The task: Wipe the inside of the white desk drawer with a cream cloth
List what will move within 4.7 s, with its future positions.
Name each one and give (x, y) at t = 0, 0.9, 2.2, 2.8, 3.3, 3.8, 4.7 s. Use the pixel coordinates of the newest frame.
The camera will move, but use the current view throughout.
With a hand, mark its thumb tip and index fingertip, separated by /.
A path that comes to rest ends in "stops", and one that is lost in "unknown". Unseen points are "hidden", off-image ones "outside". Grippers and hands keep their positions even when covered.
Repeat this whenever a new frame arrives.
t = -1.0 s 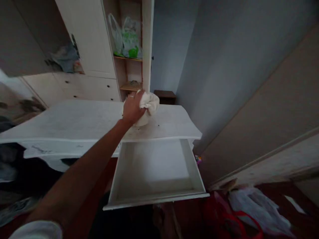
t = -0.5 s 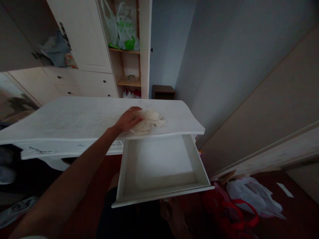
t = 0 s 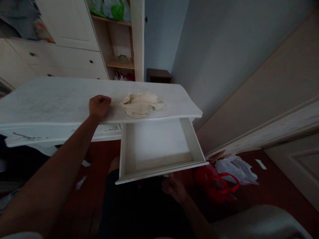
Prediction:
cream cloth: (142, 104) (142, 104) (142, 104) (142, 104) (142, 104) (144, 103) (126, 131)
white desk drawer: (160, 146) (162, 139) (158, 126) stops
left hand: (109, 101)/(111, 100) (110, 101)/(111, 101) (110, 102)/(112, 103) (110, 102)/(112, 103) (108, 99)/(109, 99) (158, 100)/(146, 96) (131, 132)/(123, 125)

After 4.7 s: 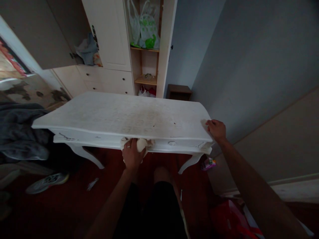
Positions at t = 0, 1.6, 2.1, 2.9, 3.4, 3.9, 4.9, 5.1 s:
cream cloth: (140, 145) (202, 157) (188, 156) (168, 155) (187, 159) (208, 163) (166, 101) (172, 118)
left hand: (144, 147)/(137, 138) (202, 142)/(204, 145) unknown

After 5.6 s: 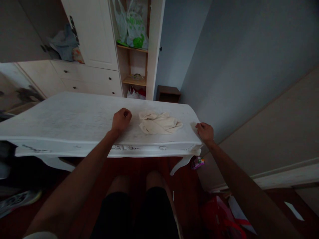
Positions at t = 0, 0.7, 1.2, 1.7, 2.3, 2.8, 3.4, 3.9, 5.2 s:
left hand: (131, 114)/(132, 114) (123, 115)/(118, 109) (122, 115)/(122, 117) (123, 116)/(123, 118) (123, 116)/(122, 118) (123, 116)/(122, 118) (119, 113)/(119, 115) (128, 142)/(127, 144) (165, 159)/(170, 165)

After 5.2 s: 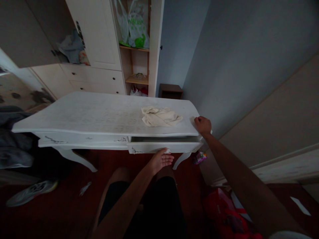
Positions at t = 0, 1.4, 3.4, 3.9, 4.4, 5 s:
cream cloth: (160, 116) (160, 116) (162, 152) (162, 152) (161, 152) (144, 154)
white desk drawer: (165, 144) (169, 167) (170, 170) (166, 169) (168, 168) (171, 168)
left hand: (166, 149)/(171, 154) (173, 200)/(178, 205) (174, 202)/(176, 204) stops
right hand: (197, 118)/(195, 122) (195, 119)/(195, 122) (165, 158)/(162, 145) unknown

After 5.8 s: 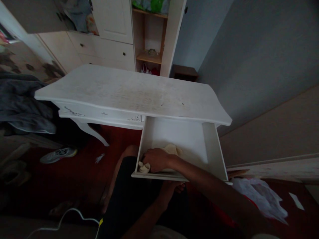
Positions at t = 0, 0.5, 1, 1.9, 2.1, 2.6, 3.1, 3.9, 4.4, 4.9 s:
cream cloth: (158, 161) (156, 167) (198, 170) (166, 174) (147, 172) (151, 141) (161, 137) (189, 139) (189, 134) (161, 134)
white desk drawer: (180, 149) (180, 151) (172, 152) (177, 151) (179, 151) (180, 150) (180, 150) (174, 151) (173, 152) (176, 150)
right hand: (148, 168)/(147, 169) (156, 176)/(145, 171) (196, 180)/(190, 177) (167, 181)/(155, 179) (148, 175)/(137, 176) (149, 140)/(142, 134) (165, 127)/(164, 121) (177, 143)/(189, 128) (189, 128)/(197, 124) (158, 127)/(165, 121)

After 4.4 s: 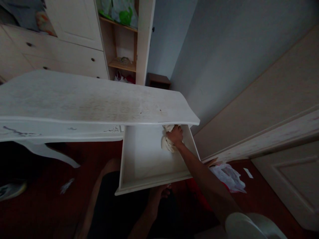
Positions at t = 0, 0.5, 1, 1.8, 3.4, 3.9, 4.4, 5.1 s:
cream cloth: (170, 137) (143, 142) (136, 148) (162, 169) hidden (181, 160) (184, 152) (173, 136)
left hand: (168, 183)/(169, 185) (167, 183)/(168, 184) (167, 183)/(168, 183) (167, 183)/(168, 185) (170, 185)/(167, 186) (164, 181)/(165, 180) (169, 182)/(167, 185) (168, 184)/(166, 185)
right hand: (169, 132)/(175, 127) (139, 135)/(146, 128) (129, 145)/(129, 133) (164, 174)/(155, 176) unknown

